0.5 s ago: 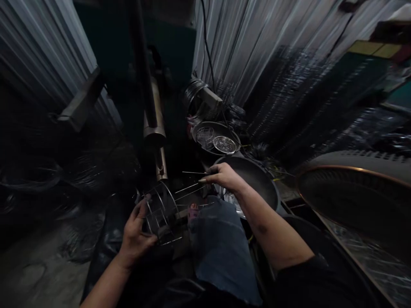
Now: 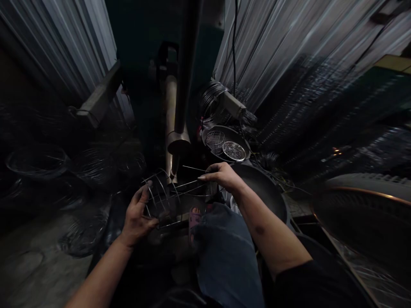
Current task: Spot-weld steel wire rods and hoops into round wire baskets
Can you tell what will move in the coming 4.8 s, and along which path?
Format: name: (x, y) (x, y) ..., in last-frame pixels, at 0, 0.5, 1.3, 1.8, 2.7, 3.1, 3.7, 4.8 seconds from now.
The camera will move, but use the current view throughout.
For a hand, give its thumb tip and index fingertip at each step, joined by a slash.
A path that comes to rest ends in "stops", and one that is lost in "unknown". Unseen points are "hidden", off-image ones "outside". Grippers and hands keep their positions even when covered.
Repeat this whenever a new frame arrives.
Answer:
round wire basket: (161, 199) (160, 195) (163, 190) (164, 191) (164, 190) (162, 191) (162, 189) (163, 185)
bent steel wire rods: (191, 181) (189, 177) (192, 172) (190, 170) (192, 173) (191, 180) (185, 177) (186, 173)
left hand: (161, 209)/(150, 182) (163, 204)/(148, 174) (164, 198)/(152, 169) (165, 198)/(153, 169) (166, 198)/(154, 169) (165, 199)/(149, 170) (164, 194)/(149, 167) (165, 191)/(151, 164)
right hand: (198, 178)/(205, 177) (195, 172)/(203, 172) (197, 167)/(205, 167) (198, 165)/(205, 166) (198, 165)/(204, 166) (203, 176)/(208, 180) (190, 173)/(196, 177) (190, 169)/(195, 171)

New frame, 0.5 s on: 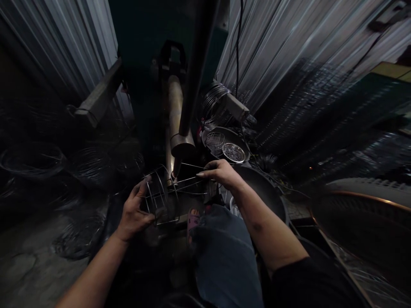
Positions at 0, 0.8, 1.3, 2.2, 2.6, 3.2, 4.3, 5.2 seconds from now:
round wire basket: (161, 198) (164, 192) (165, 193) (165, 192) (163, 194) (163, 191) stops
left hand: (163, 207)/(149, 176) (164, 201)/(152, 171) (166, 200)/(154, 170) (167, 201)/(154, 171) (166, 202)/(149, 172) (164, 197)/(150, 168) (165, 193)/(151, 166) (163, 197)/(149, 168)
right hand: (197, 175)/(204, 175) (199, 170)/(206, 170) (200, 168)/(206, 168) (200, 167)/(205, 168) (205, 179)/(210, 183) (192, 175)/(198, 179) (192, 171)/(197, 174) (196, 172)/(201, 173)

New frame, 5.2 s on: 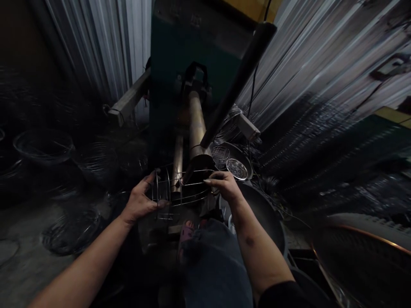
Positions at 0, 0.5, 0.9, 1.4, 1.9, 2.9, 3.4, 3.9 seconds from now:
round wire basket: (168, 193) (171, 193) (170, 191) (170, 189) (170, 209) (164, 252) (158, 242) (169, 229)
bent steel wire rods: (196, 185) (198, 185) (198, 183) (200, 182) (201, 193) (197, 233) (196, 212) (207, 213)
left hand: (168, 201)/(158, 170) (169, 200)/(160, 170) (171, 198)/(161, 170) (172, 197)/(161, 170) (171, 213)/(158, 181) unknown
right hand: (204, 181)/(209, 183) (206, 179)/(209, 183) (207, 179)/(210, 180) (209, 177)/(212, 179) (215, 191)/(218, 187) (208, 218)/(206, 214) (185, 217)/(189, 212) (196, 206)/(199, 205)

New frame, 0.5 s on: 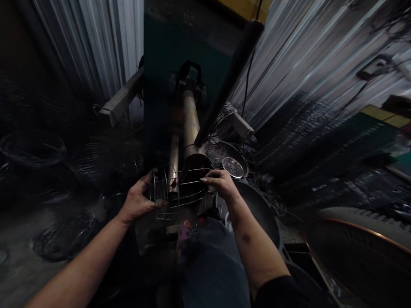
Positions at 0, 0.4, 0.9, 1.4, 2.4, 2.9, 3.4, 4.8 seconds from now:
round wire basket: (166, 193) (166, 191) (166, 189) (166, 209) (160, 253) (154, 243) (165, 229) (166, 196)
bent steel wire rods: (193, 184) (193, 182) (195, 181) (197, 192) (193, 232) (192, 211) (203, 211) (197, 179)
left hand: (165, 200)/(155, 170) (167, 199)/(156, 170) (168, 197)/(156, 170) (167, 213)/(153, 181) unknown
right hand: (201, 178)/(205, 182) (202, 178)/(206, 179) (204, 176)/(207, 178) (210, 190)/(213, 186) (204, 216)/(202, 213) (181, 216)/(185, 212) (192, 205)/(195, 205) (195, 165)/(196, 177)

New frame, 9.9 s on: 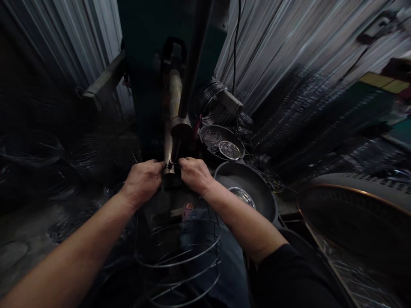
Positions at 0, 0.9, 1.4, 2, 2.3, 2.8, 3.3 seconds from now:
round wire basket: (178, 240) (178, 235) (166, 226) (163, 259) (175, 270) (173, 266) (188, 246)
left hand: (162, 170)/(167, 170) (161, 168)/(166, 170) (160, 169)/(163, 163) (150, 212)/(161, 200) (155, 225)/(166, 212) (152, 226)/(159, 211) (177, 244)/(173, 227)
right hand: (182, 166)/(179, 168) (180, 165)/(179, 166) (185, 171)/(184, 169) (196, 235)/(189, 229) (200, 236)/(192, 235) (193, 233)/(190, 228) (201, 235)/(201, 235)

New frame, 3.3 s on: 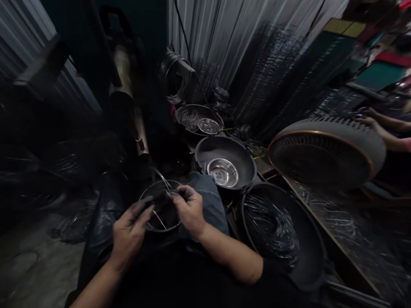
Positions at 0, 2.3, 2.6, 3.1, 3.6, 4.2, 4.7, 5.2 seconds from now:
round wire basket: (161, 206) (162, 217) (157, 219) (153, 230) (152, 228) (150, 227) (149, 228) (142, 229)
yellow-handled pliers: hidden hidden (237, 213) (198, 228) (194, 232) (192, 226) (188, 220) (184, 228)
left hand: (150, 206)/(149, 196) (165, 218)/(161, 212) (162, 221)/(159, 215) (161, 239)/(162, 231) (162, 239)/(163, 231) (162, 241)/(164, 233) (162, 244)/(165, 236) (158, 250)/(160, 242)
right hand: (171, 195)/(172, 196) (226, 199)/(227, 199) (231, 206)/(233, 211) (217, 249)/(207, 232) (211, 261)/(199, 241) (206, 253)/(199, 237) (194, 236)/(199, 233) (186, 250)/(191, 241)

